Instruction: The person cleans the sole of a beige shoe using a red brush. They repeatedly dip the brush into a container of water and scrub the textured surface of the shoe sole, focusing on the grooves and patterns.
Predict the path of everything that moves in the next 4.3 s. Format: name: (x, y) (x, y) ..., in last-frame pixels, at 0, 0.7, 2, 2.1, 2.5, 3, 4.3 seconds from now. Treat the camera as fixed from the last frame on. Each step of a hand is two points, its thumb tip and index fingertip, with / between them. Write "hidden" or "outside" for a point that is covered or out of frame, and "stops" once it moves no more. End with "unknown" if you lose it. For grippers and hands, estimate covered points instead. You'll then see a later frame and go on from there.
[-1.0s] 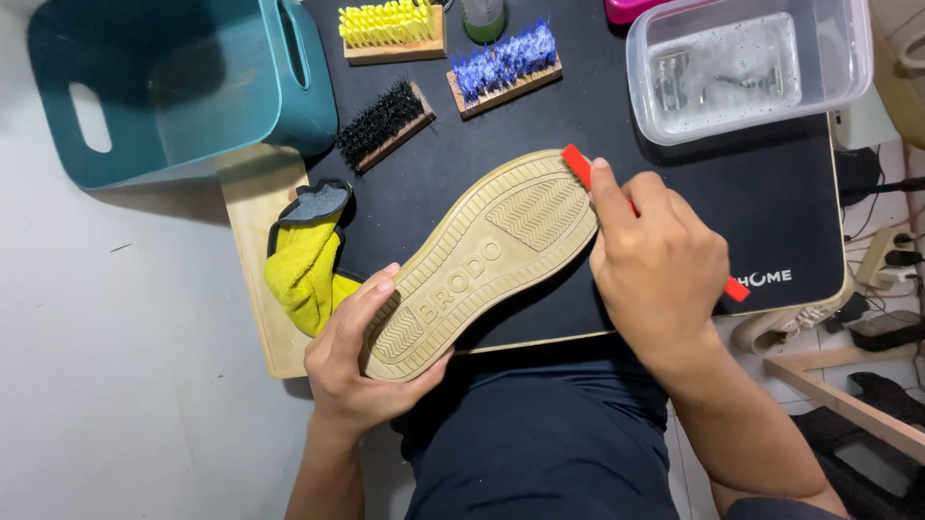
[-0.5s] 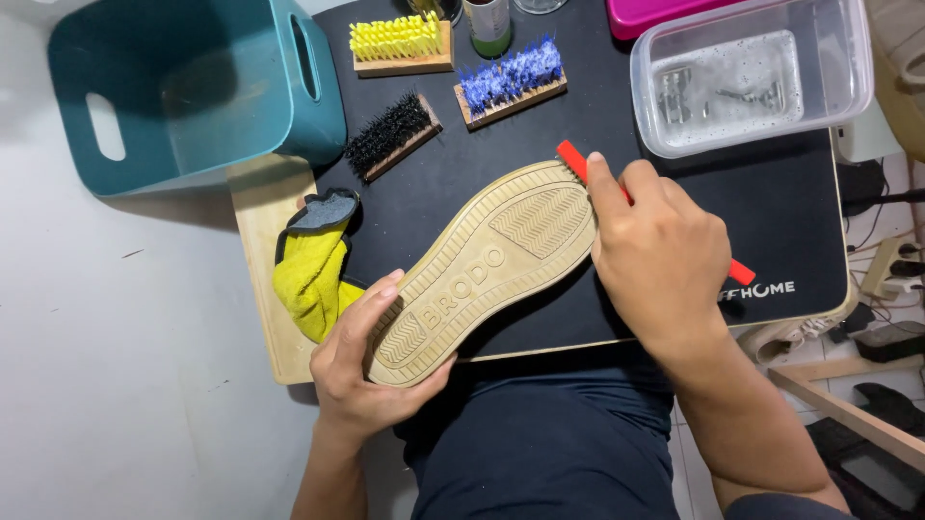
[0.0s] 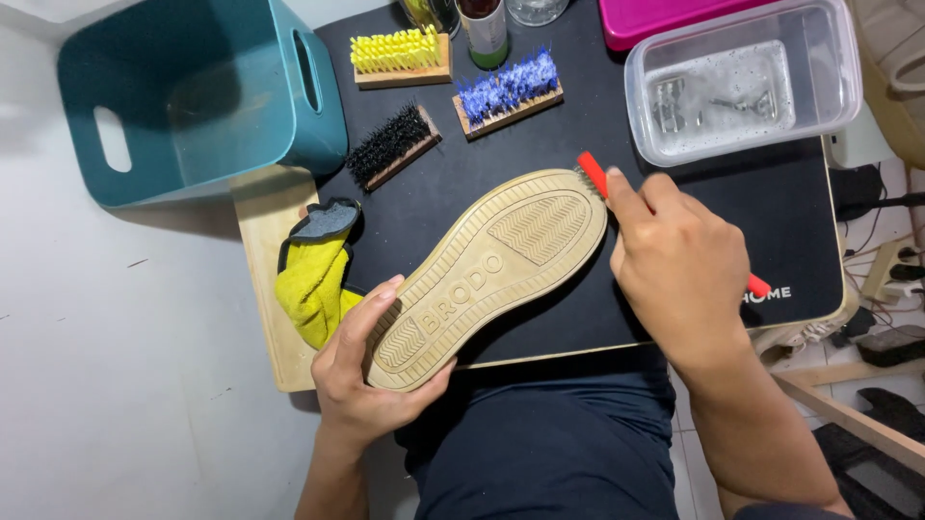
red brush: (596, 175) (608, 194) (619, 198) (606, 191) (597, 203) (564, 201) (574, 235)
right hand: (646, 224)/(617, 181) (659, 232)/(626, 193) (663, 230)/(632, 196) (653, 224)/(621, 187) (648, 234)/(611, 197) (615, 236)/(579, 202) (623, 283)/(594, 231)

